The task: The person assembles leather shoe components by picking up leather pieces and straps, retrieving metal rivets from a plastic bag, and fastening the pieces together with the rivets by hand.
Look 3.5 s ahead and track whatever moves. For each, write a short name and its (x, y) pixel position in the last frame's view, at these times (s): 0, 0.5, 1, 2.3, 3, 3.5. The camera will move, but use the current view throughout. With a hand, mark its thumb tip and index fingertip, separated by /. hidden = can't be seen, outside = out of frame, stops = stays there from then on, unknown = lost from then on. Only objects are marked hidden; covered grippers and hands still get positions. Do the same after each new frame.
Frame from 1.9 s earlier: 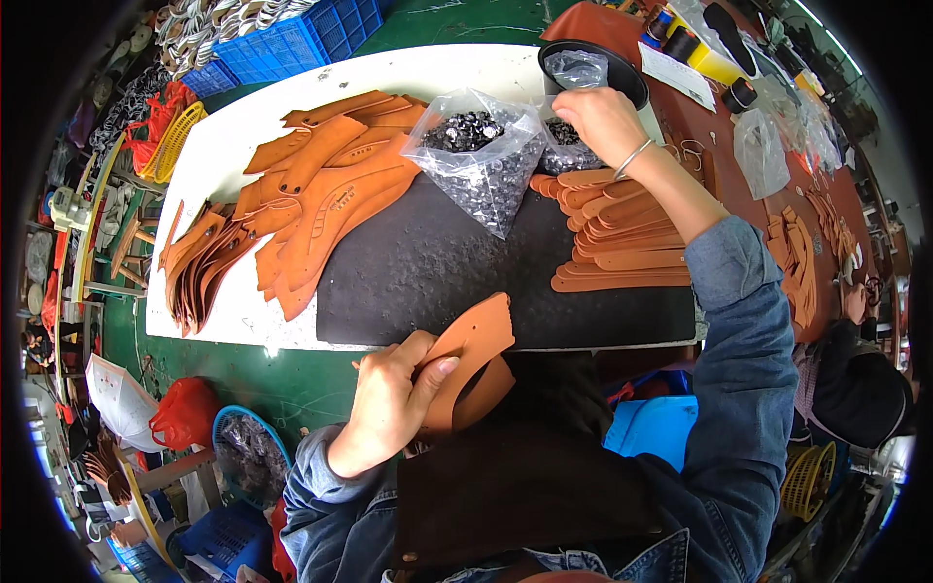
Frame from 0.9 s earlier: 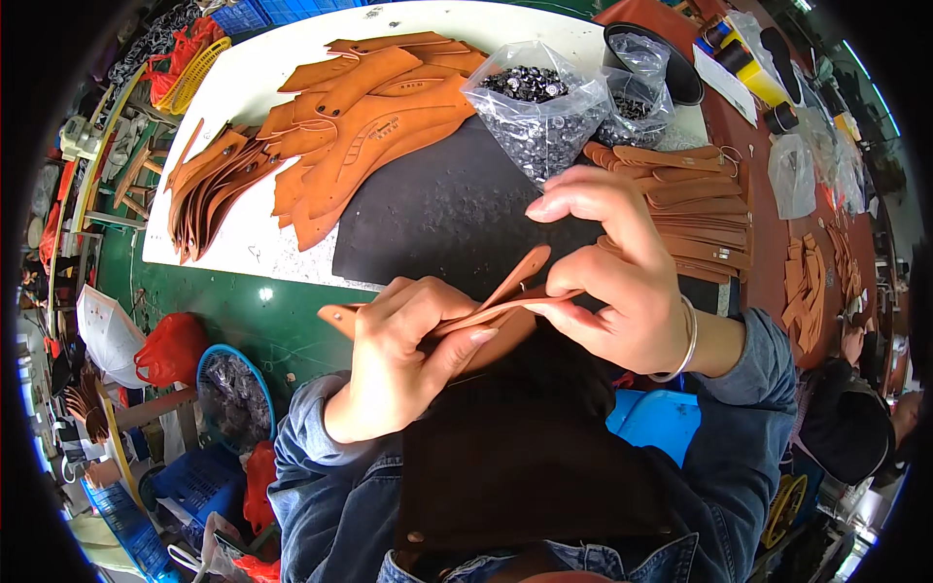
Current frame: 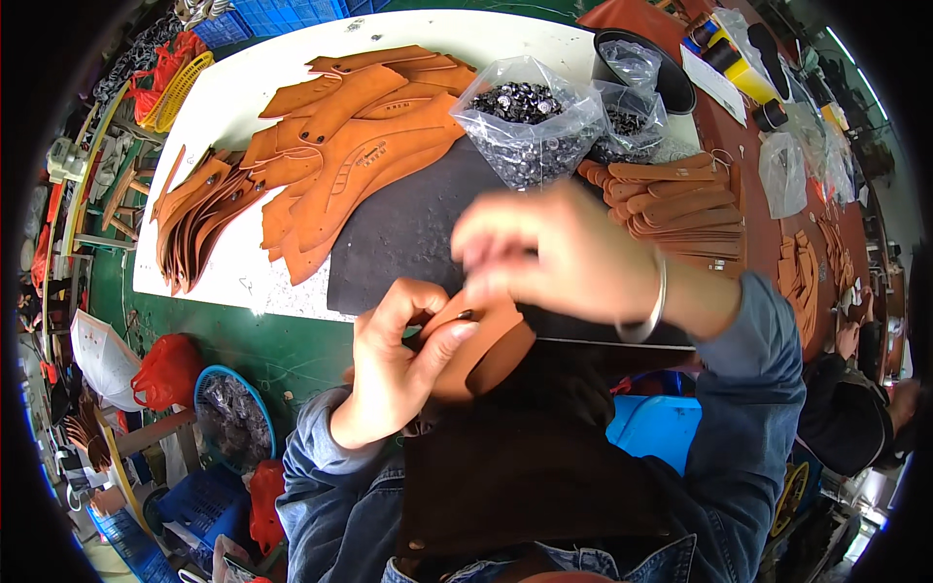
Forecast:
brown leather shoe upper with strap: (478, 347) (459, 351) (510, 360) (176, 194) hidden hidden
brown leather shoe upper: (354, 111) (354, 111) (354, 111) (354, 111) (483, 218) (521, 277)
left hand: (473, 331)/(446, 312) (464, 329)/(442, 311) (502, 368)/(486, 353) (231, 160)/(210, 153) (356, 306)/(314, 284) (428, 345)/(447, 290)
right hand: (479, 286)/(470, 261) (522, 102)/(518, 99) (488, 339)/(502, 337) (580, 264)/(570, 181) (691, 177)/(688, 165) (697, 185)/(683, 164)

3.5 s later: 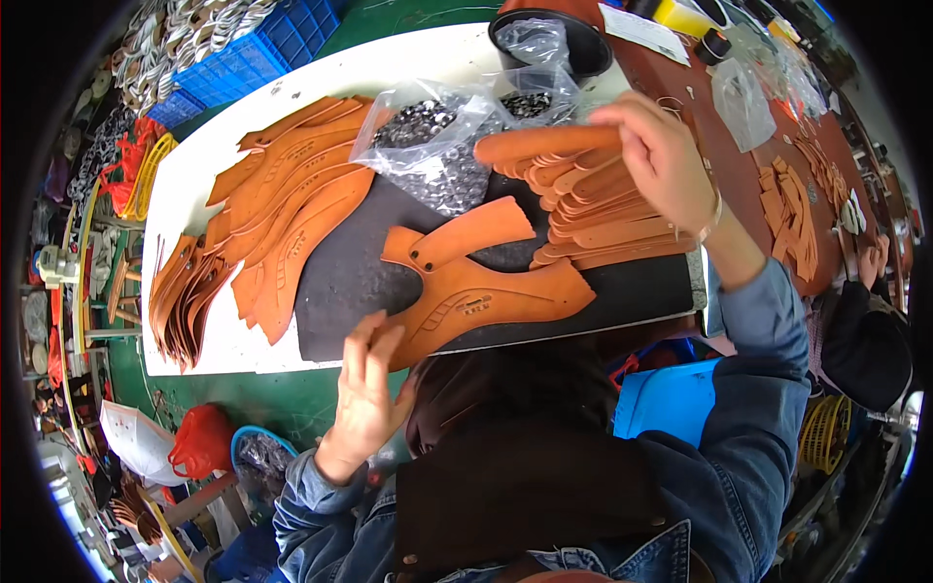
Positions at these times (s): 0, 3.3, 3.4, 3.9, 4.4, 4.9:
brown leather shoe upper: (466, 291) (402, 379) (402, 381) (389, 393) (427, 388) (435, 354)
brown leather strap: (551, 143) (411, 368) (412, 371) (390, 386) (415, 375) (448, 300)
left hand: (401, 374)/(395, 323) (424, 375)/(382, 378) (424, 376)/(383, 378) (414, 386)/(384, 377) (432, 377)/(401, 349) (428, 363)/(410, 355)
right hand: (624, 144)/(600, 127) (395, 357)/(404, 356) (394, 358)/(402, 356) (409, 409)/(408, 372) (444, 358)/(438, 334) (523, 103)/(528, 98)

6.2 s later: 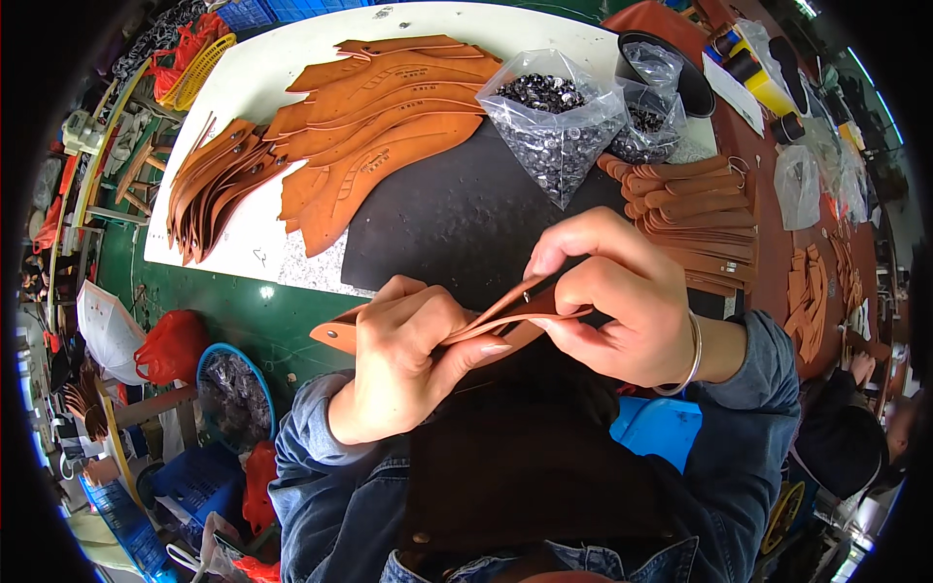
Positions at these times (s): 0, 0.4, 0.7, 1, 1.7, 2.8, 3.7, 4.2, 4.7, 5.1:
brown leather shoe upper: (496, 328) (490, 315) (477, 317) (480, 320) (493, 330) (525, 341) (284, 229) (192, 174) hidden hidden
brown leather strap: (503, 302) (354, 327) (363, 301) (353, 299) (361, 297) (345, 280) (314, 272) hidden hidden hidden
brown leather shoe upper: hidden hidden hidden hidden hidden hidden (372, 105) (372, 105) (413, 54) (539, 246)
left hand: (503, 349)/(468, 333) (484, 308)/(456, 289) (474, 311)/(453, 295) (478, 311)/(461, 295) (490, 321)/(475, 304) (510, 350)/(491, 332) (309, 168)/(291, 160) (297, 111)/(283, 90) (314, 126)/(286, 125) (471, 283)/(460, 256)
right hand: (536, 312)/(576, 310) (505, 209)/(509, 198) (546, 102)/(551, 99) (539, 103)/(538, 101) (540, 89)/(533, 84) (499, 313)/(503, 314) (479, 304)/(454, 181) (625, 197)/(620, 123) (716, 161)/(714, 148) (678, 172)/(677, 164)

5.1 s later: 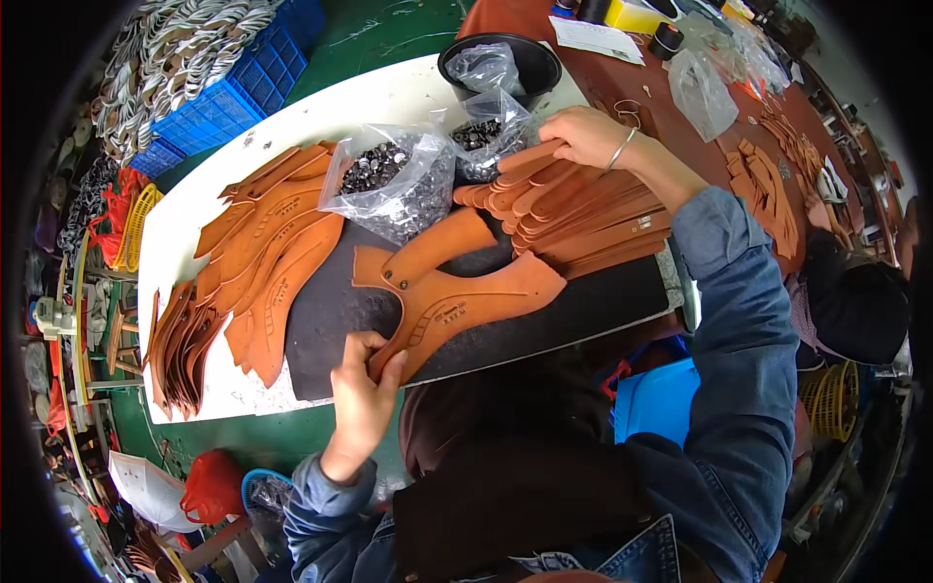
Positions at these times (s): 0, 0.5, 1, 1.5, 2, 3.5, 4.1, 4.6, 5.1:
brown leather shoe upper: (445, 299) (459, 310) (464, 315) (470, 321) (411, 357) (433, 363) (404, 386) (399, 399) (367, 378)
brown leather strap: (532, 154) (528, 106) (444, 320) (447, 309) (392, 338) (432, 359) (385, 390) (375, 405) (343, 379)
left hand: (397, 358)/(376, 341) (407, 394)/(400, 362) (399, 383)/(388, 351) (411, 396)/(400, 382) (390, 370)/(394, 355) (412, 404)/(386, 391) (414, 391)/(373, 393) (407, 398)/(377, 394) (286, 402)/(239, 384)
right hand: (557, 153)/(553, 145) (529, 96)/(488, 109) (445, 215)/(443, 194) (473, 125)/(471, 120) (436, 337)/(433, 334) (375, 159)/(364, 160) (378, 365)/(385, 362) (402, 432)/(386, 382) (471, 353)/(459, 338)

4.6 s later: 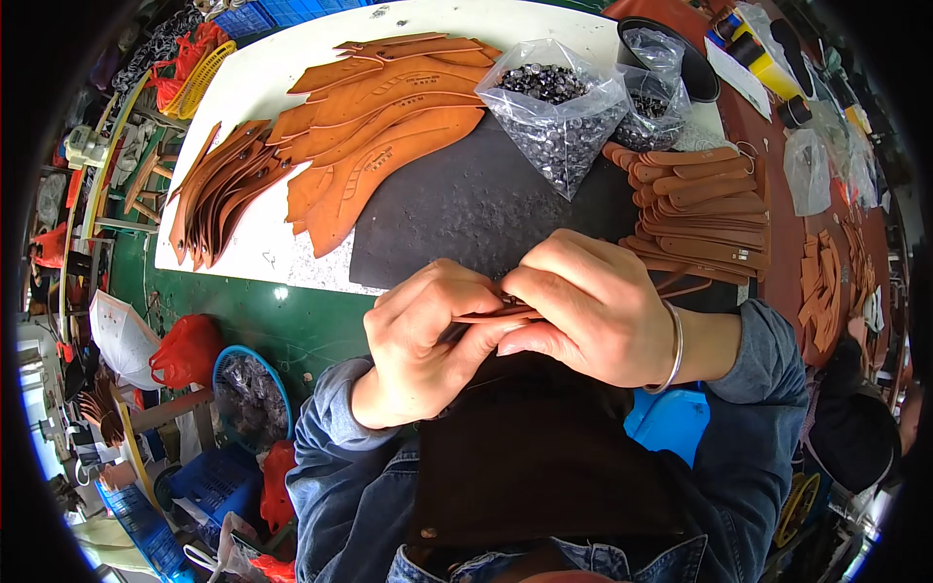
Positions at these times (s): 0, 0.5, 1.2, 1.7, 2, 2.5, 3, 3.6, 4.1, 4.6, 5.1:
brown leather shoe upper: (499, 316) (464, 280) (513, 304) (508, 284) (501, 310) (514, 319) (478, 297) (524, 308) (534, 350) (489, 353) (177, 191)
brown leather strap: (499, 310) (459, 272) (546, 248) (550, 212) (508, 270) (503, 292) (341, 332) (341, 278) (354, 288) (349, 311) hidden
left hand: (519, 318)/(495, 300) (369, 272)/(317, 229) (501, 304)/(474, 304) (498, 277)/(488, 273) (514, 307)/(500, 291) (521, 326)/(477, 311) (472, 297)/(455, 283) (511, 322)/(489, 296) (520, 349)/(502, 329) (503, 350)/(473, 330) (216, 127)/(209, 127)
right hand: (500, 353)/(514, 291) (595, 298)/(597, 277) (632, 97)/(635, 95) (592, 211)/(590, 209) (547, 279)/(554, 270) (537, 288)/(564, 284) (531, 87)/(531, 80) (521, 263)/(517, 255) (536, 318)/(535, 319) (499, 367)/(509, 321) (542, 270)/(525, 164)

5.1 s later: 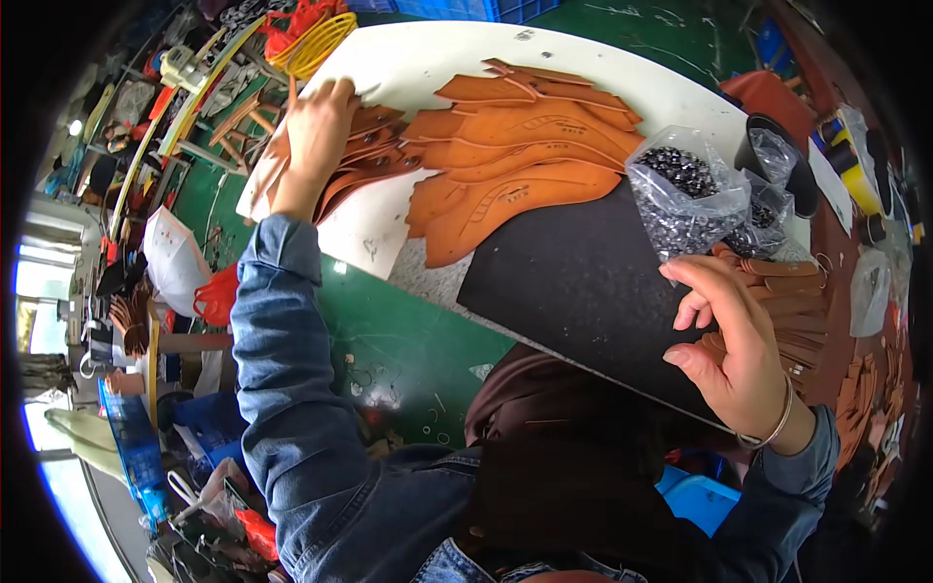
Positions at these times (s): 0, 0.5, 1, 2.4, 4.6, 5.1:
brown leather shoe upper: (299, 146) (334, 133) hidden hidden hidden hidden
brown leather shoe upper: (510, 124) (562, 119) (733, 293) (674, 353) (660, 356) (665, 363)
brown leather strap: hidden hidden (761, 265) (658, 341) (671, 357) (672, 351)
left hand: (355, 97)/(348, 94) (522, 131)/(506, 99) (582, 313)/(532, 258) (563, 368)/(585, 350) (608, 375)/(618, 347) (602, 383)/(622, 351)
right hand: (660, 359)/(678, 266) (757, 333)/(776, 273) (795, 279)/(797, 267) (749, 211)/(753, 206) (690, 182)/(684, 163) (690, 166)/(685, 154)

